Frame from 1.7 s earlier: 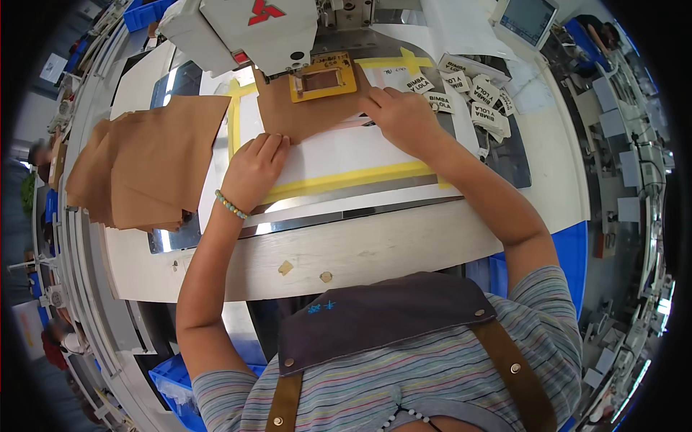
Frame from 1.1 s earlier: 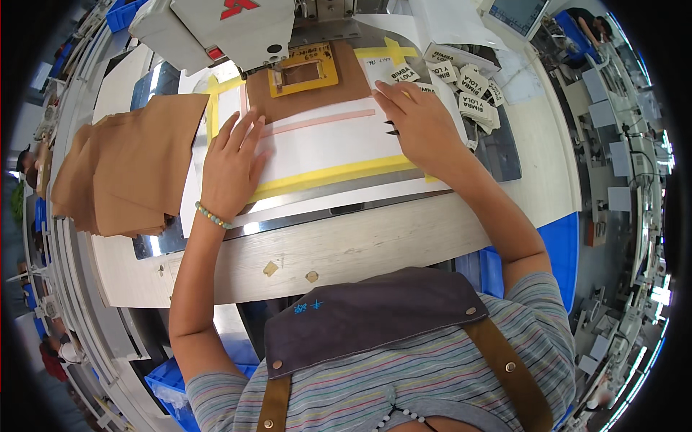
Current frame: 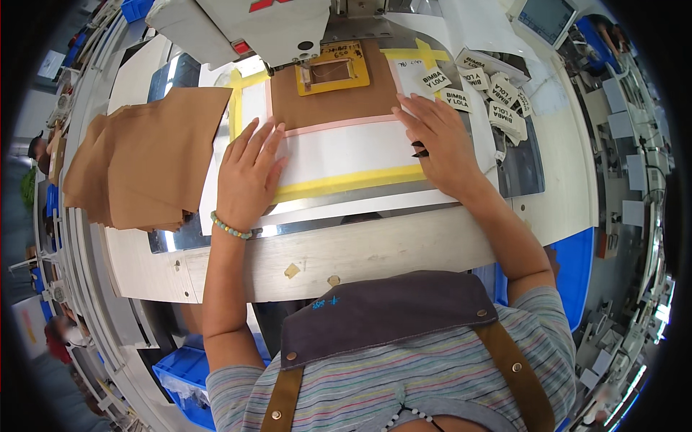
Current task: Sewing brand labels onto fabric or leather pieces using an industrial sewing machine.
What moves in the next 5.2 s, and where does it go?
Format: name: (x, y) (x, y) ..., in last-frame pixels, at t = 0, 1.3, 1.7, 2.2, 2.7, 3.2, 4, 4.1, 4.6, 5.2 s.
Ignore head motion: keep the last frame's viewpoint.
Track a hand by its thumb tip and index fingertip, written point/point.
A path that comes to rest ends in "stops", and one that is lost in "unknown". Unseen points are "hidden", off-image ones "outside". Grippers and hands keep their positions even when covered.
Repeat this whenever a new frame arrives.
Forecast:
brown fabric piece: (333, 97) (348, 92) (339, 100) stops
white BIMBA Y LOLA label: (435, 80) (435, 80) (431, 73) (427, 66) (423, 58) (343, 127) (331, 78) (333, 77) (325, 78) (324, 77)
black thread snips: (421, 149) (409, 156) (437, 113) (427, 98) (432, 63) (394, 55) (339, 50) (341, 50) (354, 99) (349, 96)
left hand: (278, 161)/(284, 124) (277, 160)/(286, 129) (277, 160)/(285, 132) (280, 162)/(287, 136) (271, 161)/(275, 136) (326, 122)/(327, 105) (314, 115)/(318, 85) (317, 111)/(321, 82) (314, 108)/(317, 84) (294, 115)/(296, 95)
right hand: (417, 141)/(401, 111) (416, 149)/(394, 122) (437, 114)/(421, 85) (437, 98)/(430, 90) (428, 67)/(419, 56) (356, 107)/(347, 105) (332, 68)/(335, 68) (333, 66)/(336, 66) (358, 94)/(333, 84) (354, 91)/(321, 87)

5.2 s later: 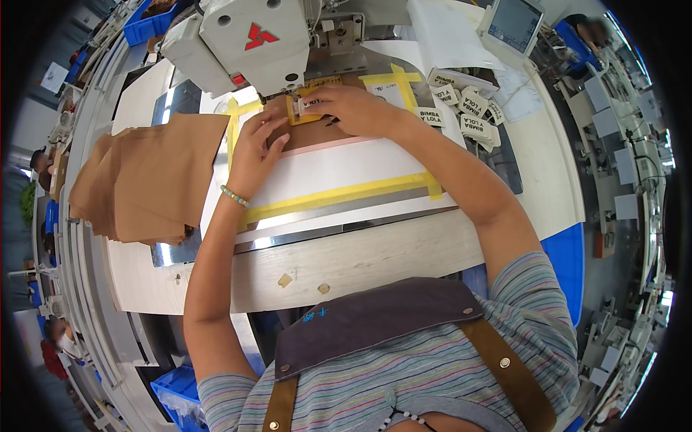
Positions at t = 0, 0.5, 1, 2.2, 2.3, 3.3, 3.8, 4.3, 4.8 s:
white BIMBA Y LOLA label: (309, 105) (308, 105) (307, 107) (307, 91) (308, 90) (286, 107) (287, 108) (289, 109) (286, 98)
black thread snips: (332, 121) (336, 122) (331, 123) (329, 108) (331, 107) (386, 138) stops
left hand: (283, 140)/(285, 122) (296, 130)/(298, 113) (277, 138)/(280, 128) (271, 138)/(273, 126) (269, 133)/(271, 122) (290, 133)/(296, 111) (292, 137)/(299, 112) (287, 134)/(297, 114) (277, 119)/(288, 108)
right hand: (336, 116)/(307, 114) (339, 115)/(313, 110) (338, 116)/(306, 114) (333, 100)/(307, 99) (333, 100)/(307, 98) (381, 133)/(369, 126) stops

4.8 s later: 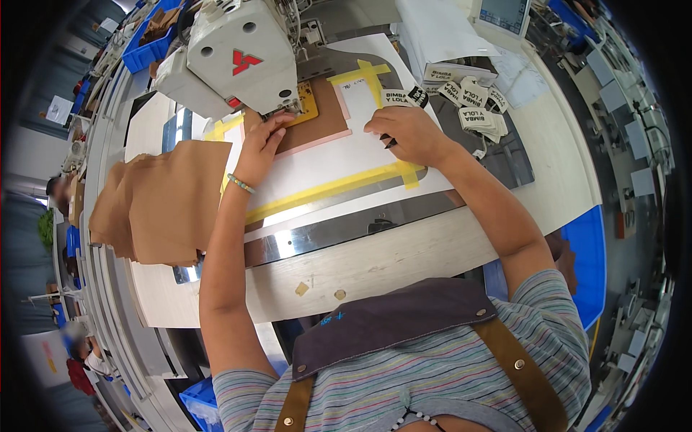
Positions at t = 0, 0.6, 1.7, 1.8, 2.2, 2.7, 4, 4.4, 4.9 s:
brown fabric piece: (304, 125) (304, 125) (304, 151) (302, 150) (311, 147) (307, 154) (224, 216) (168, 278) (225, 351)
white BIMBA Y LOLA label: (290, 109) (290, 109) (300, 130) (298, 131) (309, 120) (316, 153) (229, 188) (169, 245) (233, 349)
black thread snips: (389, 140) (389, 132) (352, 114) (351, 116) (329, 134) (344, 185) (286, 143) (310, 119) (339, 113)
left hand: (282, 132)/(292, 120) (249, 129)/(240, 116) (270, 150)/(275, 161) (268, 147)/(272, 160) (288, 138)/(271, 151) (297, 159)/(282, 169) (206, 221)/(203, 212) (155, 282)/(143, 270) (236, 362)/(230, 362)
right hand: (387, 138)/(372, 132) (383, 134)/(369, 121) (343, 126)/(344, 110) (342, 125)/(343, 111) (331, 156)/(323, 129) (350, 178)/(340, 177) (282, 151)/(282, 142) (296, 131)/(298, 120) (325, 125)/(327, 118)

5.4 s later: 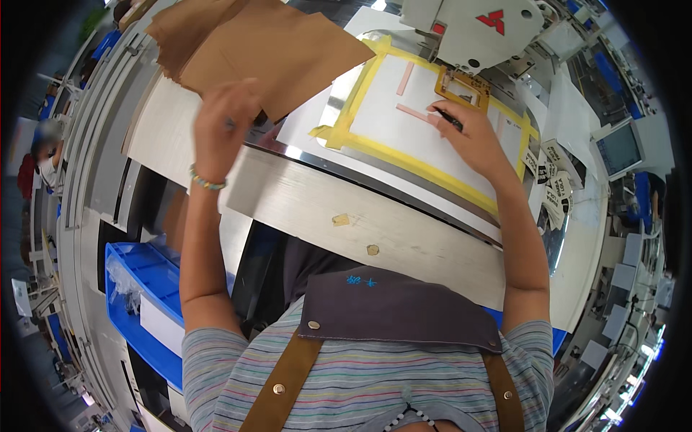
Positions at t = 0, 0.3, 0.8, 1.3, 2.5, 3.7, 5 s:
brown fabric piece: (283, 56) (287, 61) (370, 71) (372, 72) (461, 109) (465, 108) (476, 115)
black thread snips: (450, 119) (479, 146) (480, 149) hidden (480, 178) (482, 187) (524, 169)
left hand: (248, 106)/(250, 87) (310, 95)/(316, 87) (409, 97)/(417, 77) (299, 104)/(314, 94) (393, 122)/(415, 107) (387, 130)/(409, 107) (380, 125)/(399, 105)
right hand: (435, 117)/(435, 108) (463, 146)/(465, 143) (463, 150)/(471, 130) (392, 136)/(384, 124) (490, 178)/(484, 148) (480, 181)/(481, 156) (517, 165)/(520, 143)

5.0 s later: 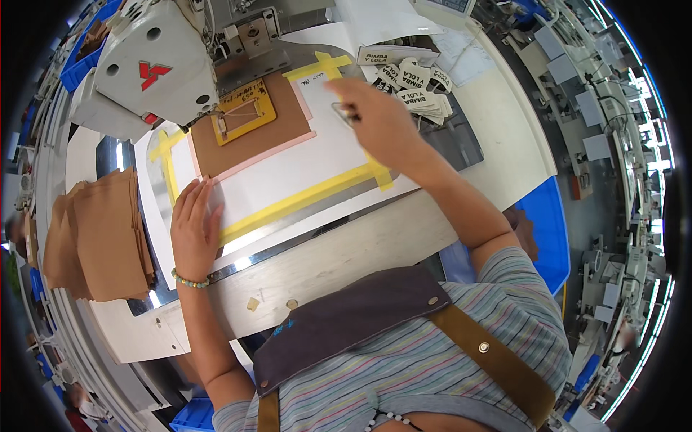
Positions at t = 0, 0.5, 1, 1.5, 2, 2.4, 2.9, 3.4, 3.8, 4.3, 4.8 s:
white BIMBA Y LOLA label: hidden hidden (260, 147) (248, 115) (241, 115) (245, 114) (235, 118) (235, 118) (241, 116) (234, 107) (241, 100)
black thread snips: (353, 111) (353, 98) (312, 117) (268, 84) (254, 88) (251, 92) (264, 128) (266, 126) (266, 127) (256, 117) hidden
left hand: (215, 207)/(210, 180) (216, 200)/(214, 176) (248, 156)/(251, 146) (221, 153)/(215, 136) (240, 152)/(236, 123) (234, 145)/(235, 123) (220, 143)/(221, 129) (206, 164)/(207, 151) (208, 170)/(210, 154) (211, 165)/(212, 150) (204, 146)/(203, 129)
right hand: (342, 116)/(325, 95) (352, 97)/(342, 82) (285, 131)/(273, 126) (254, 104)/(258, 104) (248, 100)/(251, 98) (249, 104)/(251, 97) (266, 119)/(239, 123) (270, 119)/(243, 125) (269, 119)/(243, 124) (259, 108)/(237, 114) (283, 96)/(263, 96)

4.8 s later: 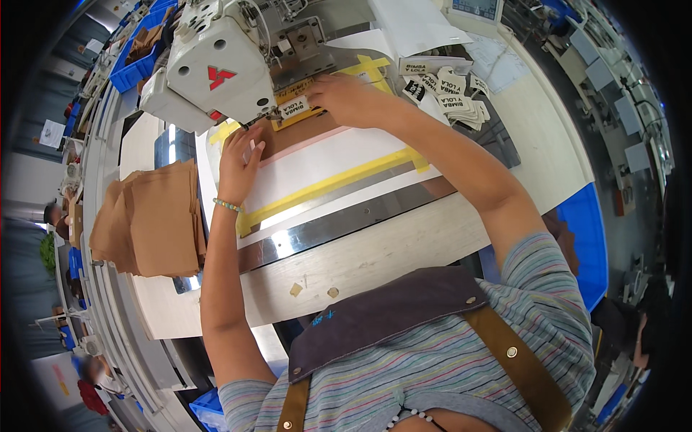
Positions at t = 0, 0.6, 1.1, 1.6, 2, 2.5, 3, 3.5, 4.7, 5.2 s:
white BIMBA Y LOLA label: (293, 107) (271, 129) (270, 130) (273, 127) (276, 127) (278, 126) (278, 127) (270, 117) (285, 123) (285, 123)
left hand: (260, 146)/(259, 131) (261, 158)/(261, 139) (264, 157)/(268, 137) (270, 152)/(275, 134) (275, 149)/(275, 131) (284, 151)/(281, 132) (283, 152)/(281, 133) (261, 140)/(267, 125) (245, 149)/(237, 139) (254, 144)/(246, 135)
right hand: (331, 103)/(313, 103) outside (474, 10)/(477, 8) outside (378, 118)/(360, 115) (372, 142)/(352, 136) (370, 143)/(355, 138) (362, 144)/(349, 138) (472, 36)/(477, 37) (474, 32)/(480, 31)

